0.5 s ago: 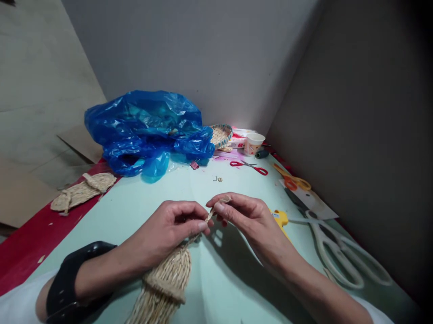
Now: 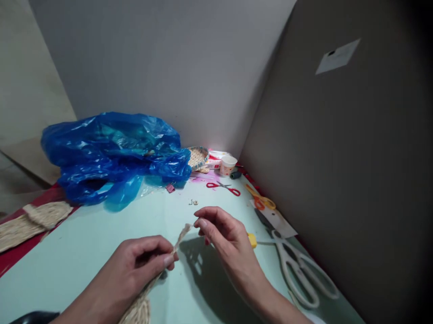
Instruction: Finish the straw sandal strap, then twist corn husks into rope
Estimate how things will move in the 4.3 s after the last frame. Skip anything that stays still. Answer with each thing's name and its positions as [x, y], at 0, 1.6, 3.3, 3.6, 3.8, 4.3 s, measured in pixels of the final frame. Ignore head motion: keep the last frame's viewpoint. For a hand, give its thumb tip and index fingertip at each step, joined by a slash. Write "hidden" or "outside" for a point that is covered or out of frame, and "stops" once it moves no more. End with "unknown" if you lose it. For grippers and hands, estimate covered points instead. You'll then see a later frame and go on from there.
woven straw sandal: [137, 311] outside outside stops
large white-handled scissors: [291, 257] [288, 254] hidden hidden hidden [223, 265]
left hand: [180, 253]/[175, 268] [168, 242]/[165, 248] [165, 234]/[168, 240] [166, 240]/[172, 241] [166, 243]/[171, 249] [164, 251]/[166, 260]
right hand: [202, 220]/[197, 223] [292, 262]/[296, 255] unknown

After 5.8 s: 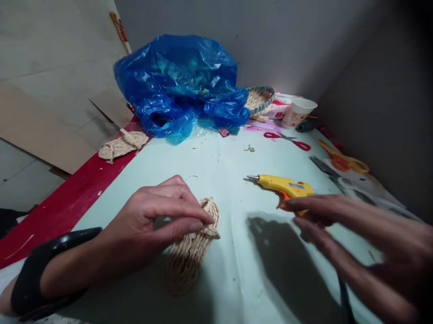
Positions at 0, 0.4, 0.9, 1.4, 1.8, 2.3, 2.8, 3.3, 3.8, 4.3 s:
woven straw sandal: [191, 246] [188, 247] [189, 249] [188, 249] [184, 248] [185, 250] [189, 240] [192, 231] [192, 236] [191, 236]
left hand: [202, 220]/[216, 225] [207, 225]/[217, 221] [203, 218]/[218, 213] [195, 216]/[200, 217] [196, 222]/[195, 213] [192, 221]/[203, 225] unknown

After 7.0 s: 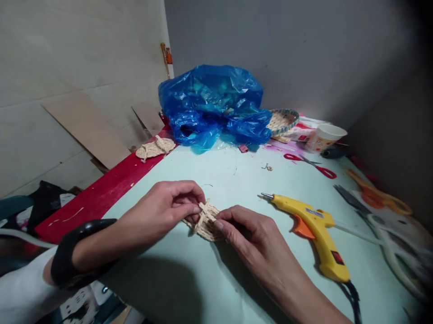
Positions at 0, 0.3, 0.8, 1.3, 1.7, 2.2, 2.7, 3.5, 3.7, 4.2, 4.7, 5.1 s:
woven straw sandal: [205, 222] [208, 223] [210, 225] [208, 226] [207, 227] [210, 226] [206, 229] [207, 227] [204, 224] [228, 225] stops
left hand: [201, 207]/[203, 209] [199, 205]/[204, 208] [215, 208]/[210, 218] [213, 210]/[209, 220] [213, 208]/[208, 215] [211, 208]/[209, 200] [212, 219]/[214, 213] [212, 216]/[208, 213] [208, 210]/[205, 201] [231, 215]/[238, 206] [228, 211]/[239, 208] [226, 215]/[237, 216]
right hand: [218, 221]/[214, 231] [221, 219]/[216, 232] [218, 219]/[213, 232] [219, 221]/[214, 233] [219, 221]/[214, 226] [218, 220]/[214, 226] [216, 223]/[216, 226] [246, 215]/[236, 211] [269, 215]/[260, 211] [240, 232]/[240, 219] [259, 238]/[240, 242] [256, 261]/[236, 257]

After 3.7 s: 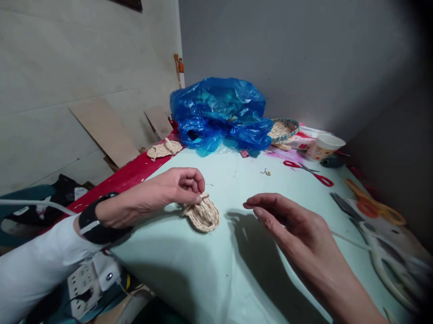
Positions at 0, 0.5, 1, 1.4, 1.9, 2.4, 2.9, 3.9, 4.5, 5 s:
woven straw sandal: [201, 212] [222, 217] [223, 215] [221, 216] [217, 215] [217, 213] [215, 217] [212, 237] [216, 229] [219, 224]
left hand: [205, 201]/[203, 194] [225, 207]/[231, 200] [223, 205]/[232, 202] [221, 207]/[231, 209] [215, 205]/[223, 206] [222, 207]/[220, 203] [214, 208]/[221, 207] [212, 220]/[231, 229] [229, 220]/[240, 221] [217, 212]/[224, 205]
right hand: [257, 209]/[251, 207] [233, 224]/[234, 213] [249, 229]/[232, 233] [245, 250]/[228, 246] [244, 254]/[217, 236] [237, 252]/[216, 237] [265, 214]/[252, 205] [242, 212]/[234, 199] [227, 222]/[226, 220] [223, 216]/[216, 202]

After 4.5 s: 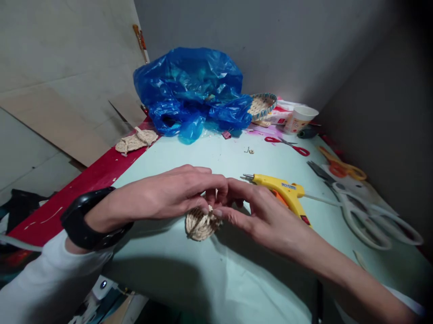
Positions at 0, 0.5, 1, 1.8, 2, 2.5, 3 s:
woven straw sandal: [205, 219] [207, 213] [206, 208] [209, 217] [210, 218] [213, 217] [213, 218]
left hand: [217, 207]/[229, 205] [203, 200]/[210, 192] [197, 218]/[195, 222] [194, 216]/[191, 222] [199, 215]/[195, 219] [195, 217]/[191, 221] [196, 213]/[195, 216]
right hand: [216, 208]/[214, 206] [211, 203]/[202, 190] [210, 201]/[211, 207] [240, 189]/[234, 186] [244, 204]/[235, 192] [241, 222]/[237, 214] [241, 225]/[242, 214]

